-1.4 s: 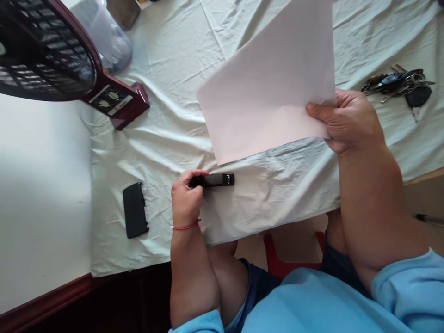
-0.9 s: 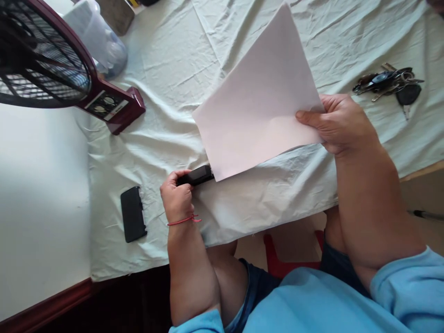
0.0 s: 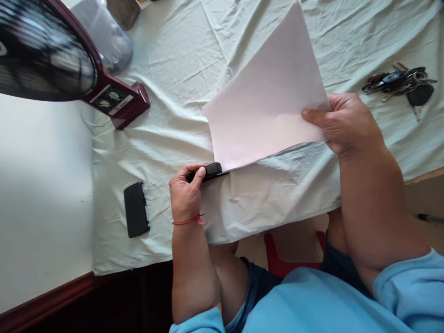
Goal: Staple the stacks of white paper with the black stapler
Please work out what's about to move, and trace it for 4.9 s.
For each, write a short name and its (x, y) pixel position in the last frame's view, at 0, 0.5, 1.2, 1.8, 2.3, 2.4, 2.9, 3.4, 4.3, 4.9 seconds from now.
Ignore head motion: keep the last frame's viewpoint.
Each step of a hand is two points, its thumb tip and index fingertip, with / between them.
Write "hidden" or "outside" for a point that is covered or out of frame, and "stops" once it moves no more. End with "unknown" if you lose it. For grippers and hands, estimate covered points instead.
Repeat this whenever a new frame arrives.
black stapler: (205, 172) (206, 171) (229, 182) stops
stack of white paper: (267, 100) (267, 101) (265, 87) (264, 94) (261, 90) (261, 90) (253, 96) (256, 96) (230, 77) (248, 109)
left hand: (205, 167)/(204, 167) (205, 166)/(204, 167) (190, 154)/(197, 157) (210, 156)/(202, 168) (200, 155)/(198, 171) (194, 154)/(199, 166) (184, 156)/(190, 171) (191, 156)/(190, 164) (187, 155)/(173, 160) (197, 149)/(196, 151)
right hand: (295, 113)/(301, 108) (295, 111)/(301, 109) (297, 100)/(306, 99) (303, 97)/(307, 100) (302, 98)/(306, 98) (301, 99)/(306, 99) (290, 103)/(300, 103) (292, 104)/(300, 104) (290, 105)/(292, 102) (281, 123)/(288, 115)

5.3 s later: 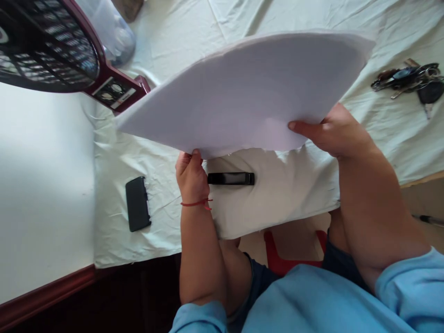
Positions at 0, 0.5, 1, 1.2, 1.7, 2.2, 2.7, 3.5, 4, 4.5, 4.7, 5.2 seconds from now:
black stapler: (231, 179) (231, 179) (231, 179) (232, 179) (218, 173) (220, 173) (222, 173) (236, 187) stops
stack of white paper: (250, 97) (262, 101) (276, 105) (280, 107) (279, 108) (286, 107) (284, 102) (273, 90) (278, 92) (276, 91) (274, 89) (270, 90)
left hand: (201, 145)/(199, 147) (216, 159)/(208, 154) (224, 163)/(211, 152) (238, 183)/(235, 171) (227, 174)/(224, 164) (226, 171)/(226, 166) (230, 173)/(229, 170) (214, 152)/(212, 171) (211, 150)/(209, 166) (208, 151)/(203, 166) (203, 150)/(205, 162) (203, 152)/(203, 160)

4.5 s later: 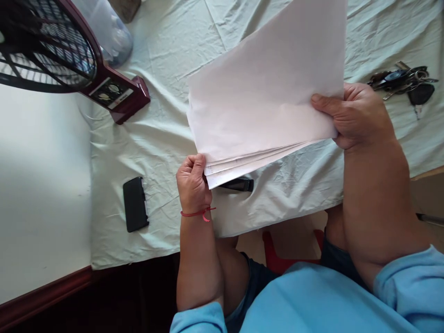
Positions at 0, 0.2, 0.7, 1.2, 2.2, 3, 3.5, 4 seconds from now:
stack of white paper: (272, 93) (270, 91) (267, 91) (264, 93) (264, 80) (268, 77) (267, 78) (262, 84)
left hand: (206, 151)/(201, 166) (201, 150)/(203, 162) (201, 152)/(201, 160) (207, 154)/(202, 157) (207, 154)/(204, 164) (213, 157)/(205, 164) (205, 154)/(200, 172) (196, 151)/(197, 160)
right hand: (299, 95)/(306, 96) (300, 98)/(306, 97) (299, 96)/(303, 98) (305, 99)/(304, 100) (306, 95)/(305, 91) (309, 93)/(311, 87) (308, 94)/(307, 91) (305, 98)/(304, 96)

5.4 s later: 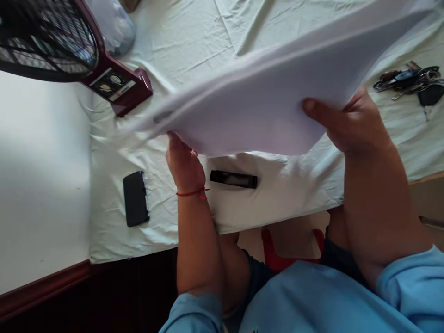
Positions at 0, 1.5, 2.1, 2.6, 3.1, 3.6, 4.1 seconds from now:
stack of white paper: (264, 97) (258, 92) (271, 72) (268, 63) (252, 64) (260, 86) (272, 77)
right hand: (306, 106)/(299, 93) (297, 113)/(300, 109) (311, 96)/(316, 86) (314, 93)/(318, 83) (302, 112)/(306, 100) (299, 109)/(303, 103) (312, 97)/(316, 91)

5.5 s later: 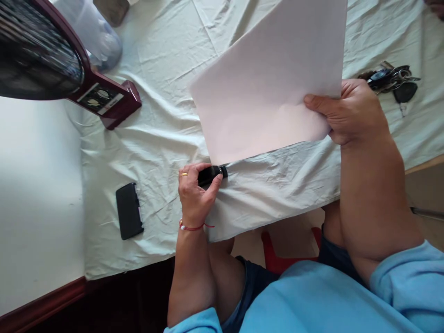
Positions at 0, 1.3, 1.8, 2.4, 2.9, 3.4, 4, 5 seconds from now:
black stapler: (210, 175) (208, 176) (224, 185) (221, 186) stops
stack of white paper: (272, 90) (265, 103) (267, 94) (254, 93) (256, 91) (252, 83) (252, 94) (243, 87)
left hand: (218, 174)/(212, 168) (217, 173)/(216, 170) (233, 182)/(233, 177) (203, 159)/(195, 166) (204, 156)/(197, 172) (194, 155)/(194, 175) (193, 154)/(189, 171) (180, 152)/(185, 165)
right hand: (296, 98)/(305, 97) (289, 107)/(299, 110) (289, 94)/(296, 100) (288, 100)/(293, 91) (295, 97)/(302, 89) (294, 93)/(301, 86) (289, 100)/(296, 94) (290, 101)/(290, 91)

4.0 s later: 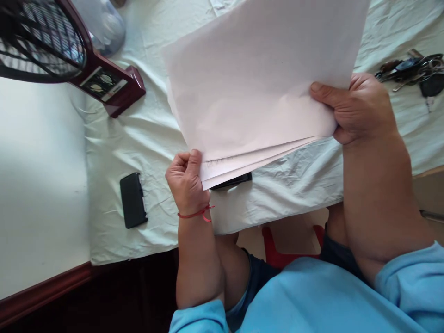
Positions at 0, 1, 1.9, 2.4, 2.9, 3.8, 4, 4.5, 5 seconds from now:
stack of white paper: (265, 81) (257, 72) (252, 92) (252, 95) (252, 98) (259, 74) (257, 71) (252, 60) (254, 103)
left hand: (200, 145)/(195, 162) (186, 142)/(191, 156) (195, 143)/(181, 151) (189, 149)/(181, 153) (187, 151)/(181, 160) (200, 133)/(202, 148) (201, 135)/(203, 142) (199, 142)/(195, 143) (188, 146)/(179, 148)
right hand: (305, 90)/(311, 84) (310, 88)/(307, 80) (295, 108)/(293, 95) (285, 119)/(292, 101) (286, 128)/(290, 110) (300, 93)/(306, 86) (301, 90)/(305, 84) (302, 102)/(304, 89) (287, 118)/(293, 87)

